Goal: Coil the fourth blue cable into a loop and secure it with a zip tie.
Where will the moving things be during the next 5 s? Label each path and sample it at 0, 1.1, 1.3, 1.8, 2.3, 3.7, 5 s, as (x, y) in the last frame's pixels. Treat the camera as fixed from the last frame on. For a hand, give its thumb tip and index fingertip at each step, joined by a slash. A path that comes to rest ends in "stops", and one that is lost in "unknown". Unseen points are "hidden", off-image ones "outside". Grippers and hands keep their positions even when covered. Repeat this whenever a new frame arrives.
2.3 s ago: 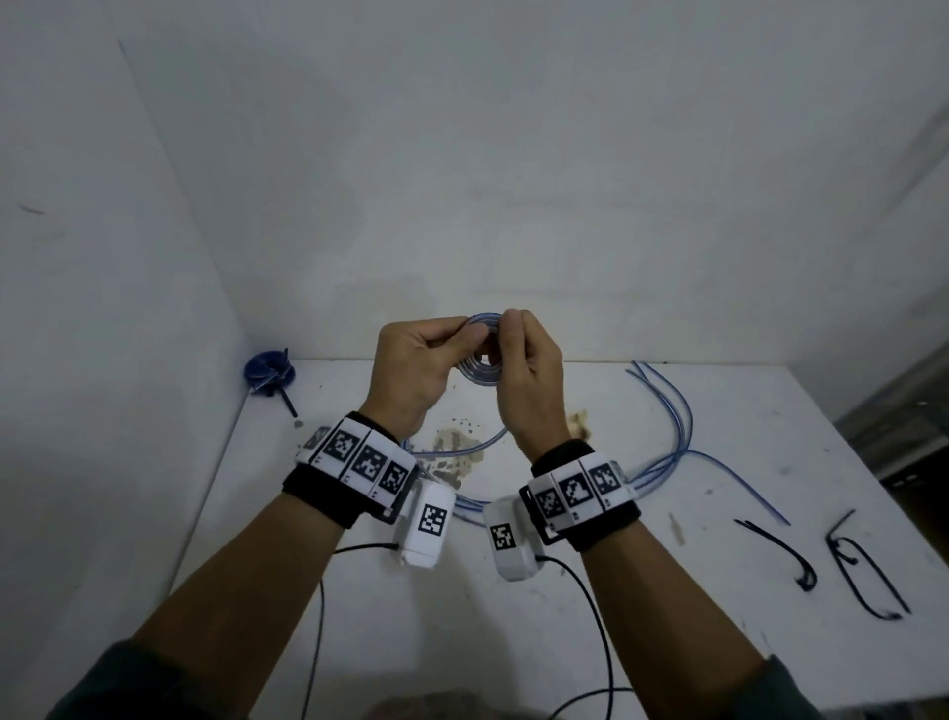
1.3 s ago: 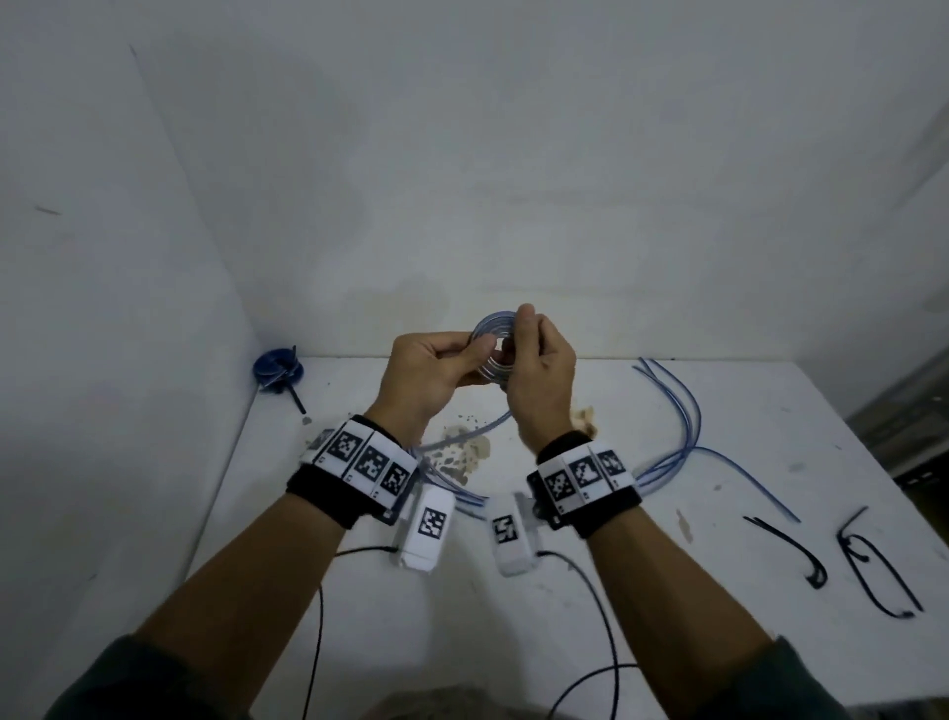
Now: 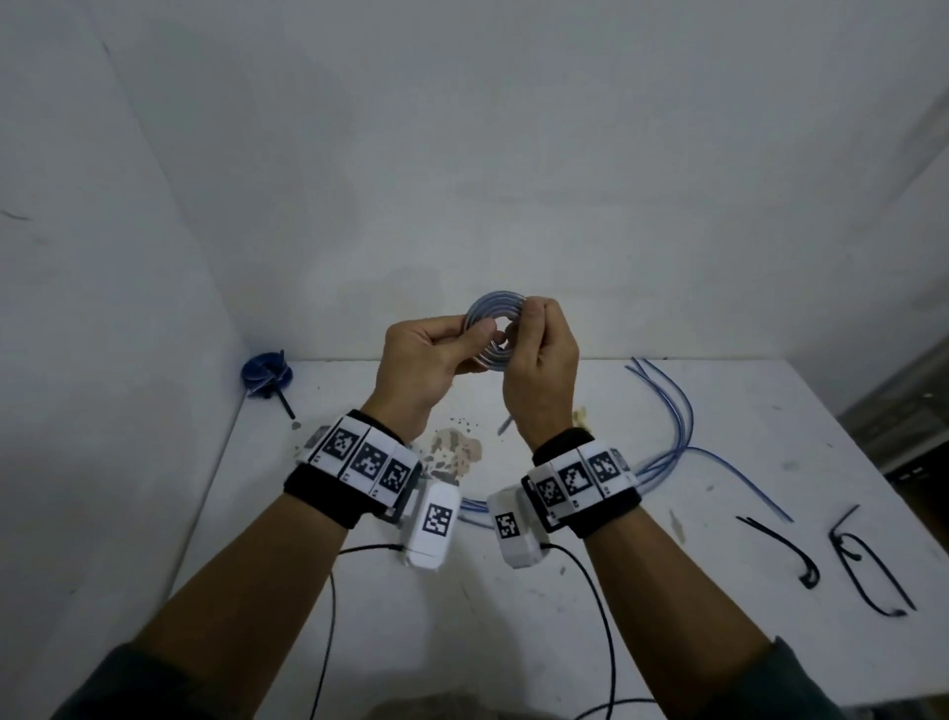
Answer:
coiled blue cable: (495, 328) (498, 332) (493, 340) (484, 343) (482, 295) (600, 398) (793, 420)
left hand: (489, 327)/(495, 329) (485, 317)/(490, 309) (478, 331)/(484, 323) (480, 325)/(484, 321) (465, 295)/(475, 295) (611, 389)/(611, 378) (790, 413)/(794, 400)
right hand: (531, 304)/(510, 322) (537, 313)/(507, 327) (532, 314)/(503, 344) (520, 302)/(504, 337) (485, 318)/(496, 288) (600, 401)/(598, 401) (809, 414)/(819, 387)

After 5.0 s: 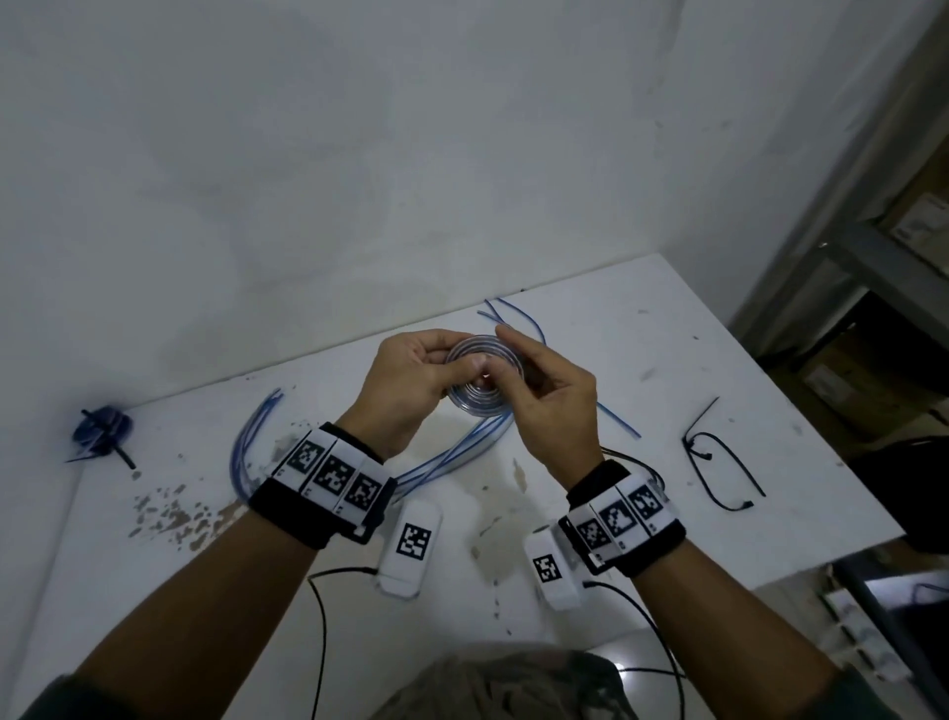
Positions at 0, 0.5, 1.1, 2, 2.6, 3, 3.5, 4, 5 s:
coiled blue cable: (482, 374) (523, 415) (544, 450) (570, 458) (550, 451) (534, 447) (500, 441) (473, 444) (469, 443)
black zip tie: (639, 462) (639, 462) (639, 462) hidden hidden (626, 463) (535, 437) (498, 469) (480, 446)
black zip tie: (645, 466) hidden hidden hidden hidden (630, 461) (616, 459) (600, 458) (600, 458)
left hand: (481, 366)/(486, 349) (528, 404)/(523, 389) (540, 426)/(539, 424) (571, 437)/(572, 425) (544, 429)/(553, 419) (524, 425)/(533, 416) (487, 423)/(499, 414) (462, 427)/(471, 417) (461, 426)/(469, 414)
right hand: (495, 363)/(501, 328) (531, 404)/(536, 375) (551, 446)/(548, 420) (575, 442)/(588, 436) (598, 423)/(601, 434) (648, 473)/(642, 481) (552, 453)/(552, 453) (510, 476)/(504, 474) (480, 444)/(486, 461)

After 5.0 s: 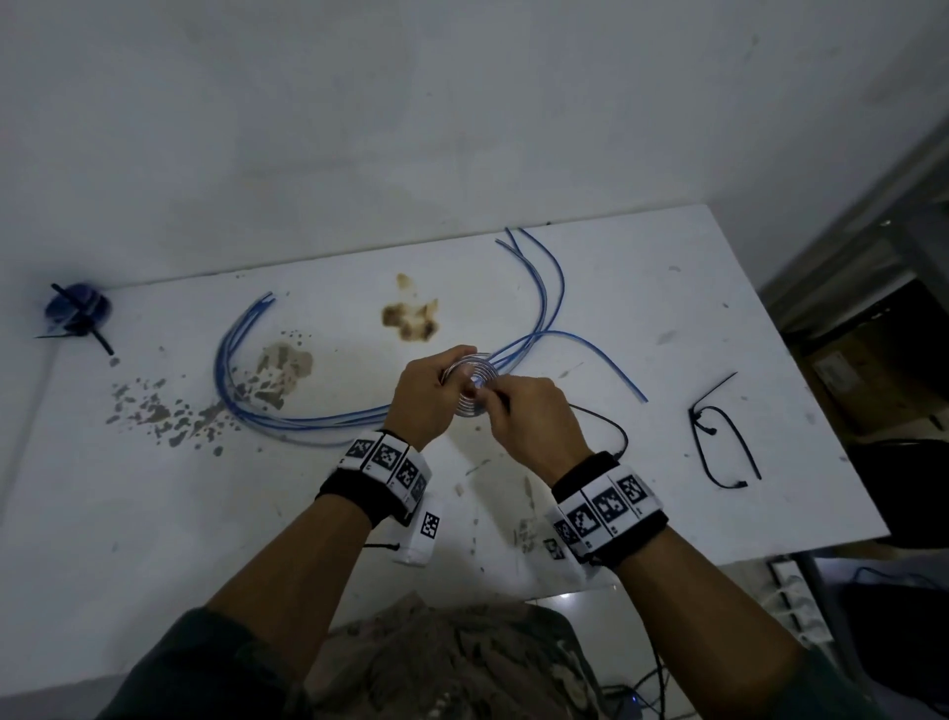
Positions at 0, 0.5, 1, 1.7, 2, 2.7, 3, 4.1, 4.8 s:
coiled blue cable: (470, 384) (468, 392) (464, 396) (462, 412) (465, 413) (465, 422) (465, 417) (470, 406) (487, 422)
black zip tie: (482, 389) (462, 353) (473, 415) (478, 379) (481, 373) (472, 423) (478, 414) (476, 402) (510, 442)
left hand: (465, 365)/(475, 353) (465, 373)/(475, 362) (451, 374)/(455, 363) (460, 395)/(476, 382) (467, 396)/(470, 381) (473, 410)/(468, 422) (473, 402)/(471, 406) (465, 392)/(475, 374) (489, 416)/(499, 400)
right hand: (483, 388)/(486, 406) (483, 410)/(476, 407) (484, 449)/(471, 449) (473, 412)/(466, 388) (475, 430)/(460, 423) (491, 405)/(491, 425) (493, 394)/(487, 393) (496, 391)/(514, 376) (507, 402)/(498, 403)

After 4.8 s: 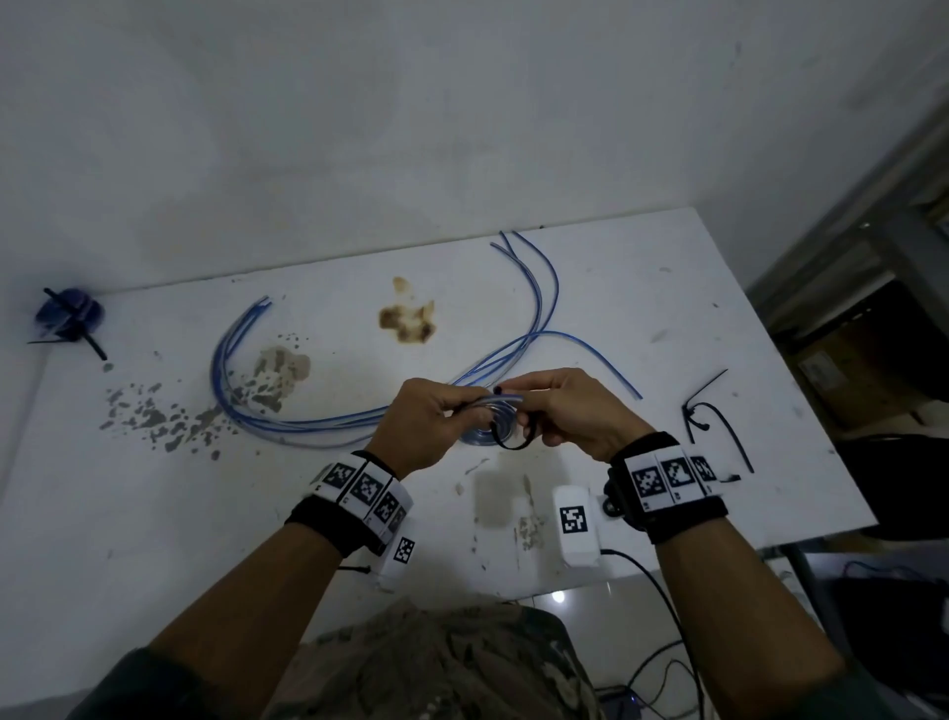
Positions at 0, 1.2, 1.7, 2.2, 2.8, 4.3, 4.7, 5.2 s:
coiled blue cable: (488, 419) (479, 429) (476, 431) (479, 440) (459, 420) (474, 446) (479, 458) (478, 445)
black zip tie: (512, 436) (501, 418) (502, 429) (505, 414) (473, 407) (469, 442) (477, 442) (486, 412)
left hand: (490, 413)/(499, 397) (484, 418)/(494, 399) (473, 417)/(489, 394) (477, 424)/(497, 409) (459, 406)/(464, 380) (472, 425)/(477, 406) (470, 442)/(494, 428) (477, 426)/(487, 400)
right hand: (508, 399)/(499, 399) (504, 401)/(506, 398) (506, 402)/(505, 404) (519, 384)/(525, 376) (472, 430)/(479, 416) (496, 402)/(496, 389) (457, 427)/(451, 412) (502, 379)/(503, 404)

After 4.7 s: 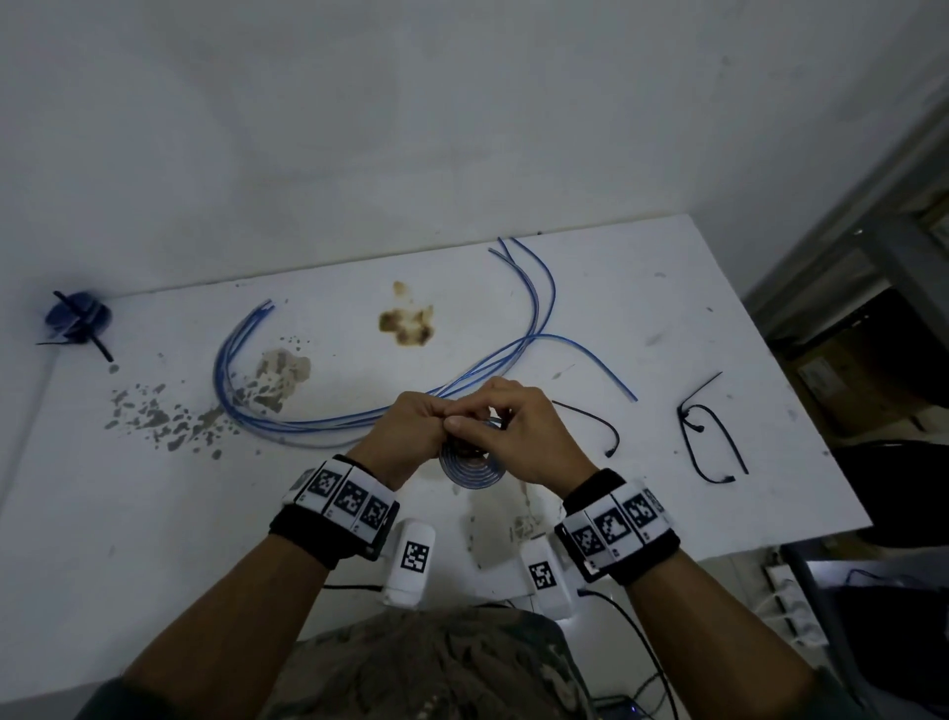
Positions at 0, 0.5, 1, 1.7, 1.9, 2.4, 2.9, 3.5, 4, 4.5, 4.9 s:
coiled blue cable: (473, 454) (472, 441) (465, 436) (468, 436) (473, 438) (496, 435) (500, 432) (499, 395) (500, 390) (489, 392) (484, 397)
black zip tie: (472, 438) (481, 409) (472, 389) (479, 382) (487, 382) (512, 378) (521, 380) (514, 342) (520, 339) (507, 342) (497, 347)
left hand: (465, 439)/(489, 425) (471, 421)/(481, 396) (463, 406)/(475, 393) (473, 396)/(484, 387) (482, 401)/(487, 391) (498, 401)/(510, 391) (505, 397)/(523, 393) (507, 358)/(513, 355) (513, 348)/(530, 348) (495, 360)/(510, 356) (486, 367)/(504, 363)
right hand: (451, 422)/(446, 407) (496, 377)/(497, 401) (499, 392)/(490, 383) (505, 401)/(492, 372) (511, 391)/(506, 380) (525, 388)/(527, 388) (527, 388)/(535, 361) (544, 375)/(537, 352) (543, 357)/(533, 327) (526, 364)/(521, 333) (518, 371)/(509, 338)

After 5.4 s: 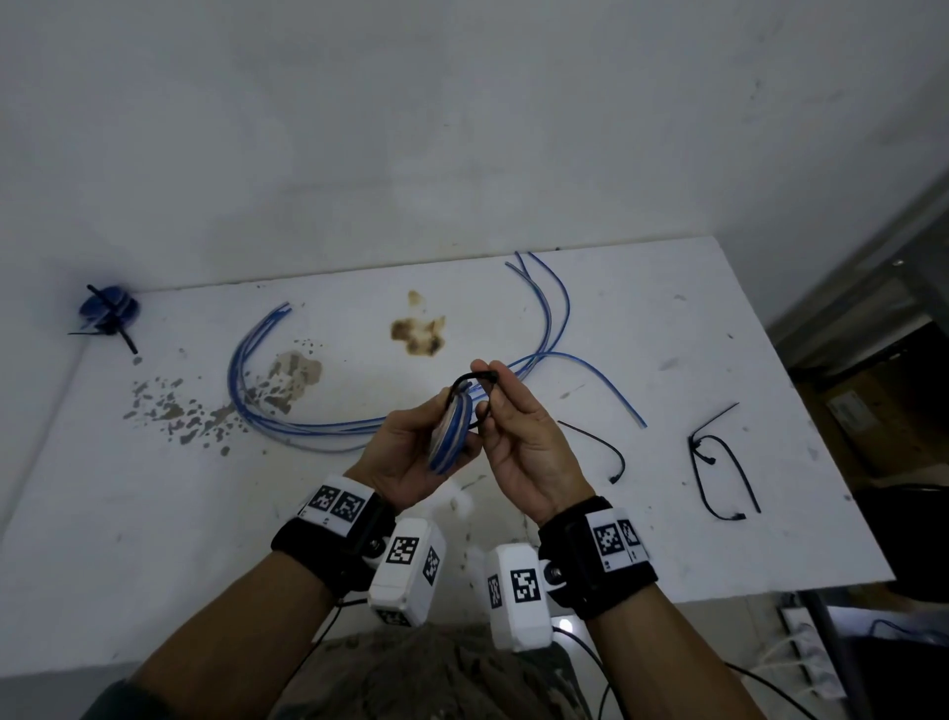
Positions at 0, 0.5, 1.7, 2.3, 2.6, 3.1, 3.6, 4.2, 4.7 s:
coiled blue cable: (452, 429) (457, 435) (448, 438) (450, 433) (448, 434) (451, 428) (449, 417) (426, 426) (408, 460)
black zip tie: (472, 377) (479, 389) (485, 401) (486, 388) (483, 391) (486, 388) (478, 376) (456, 393) (440, 432)
left hand: (459, 397)/(482, 392) (467, 396)/(485, 395) (456, 401)/(478, 406) (453, 394)/(471, 395) (449, 395)/(467, 395) (454, 391)/(477, 394) (450, 386)/(477, 395) (427, 395)/(438, 390) (424, 437)/(434, 428)
right hand: (492, 400)/(483, 367) (496, 409)/(489, 390) (482, 445)/(496, 410) (476, 437)/(499, 391) (475, 439)/(492, 395) (490, 421)/(500, 387) (484, 408)/(495, 383) (470, 394)/(461, 409) (444, 411)/(449, 430)

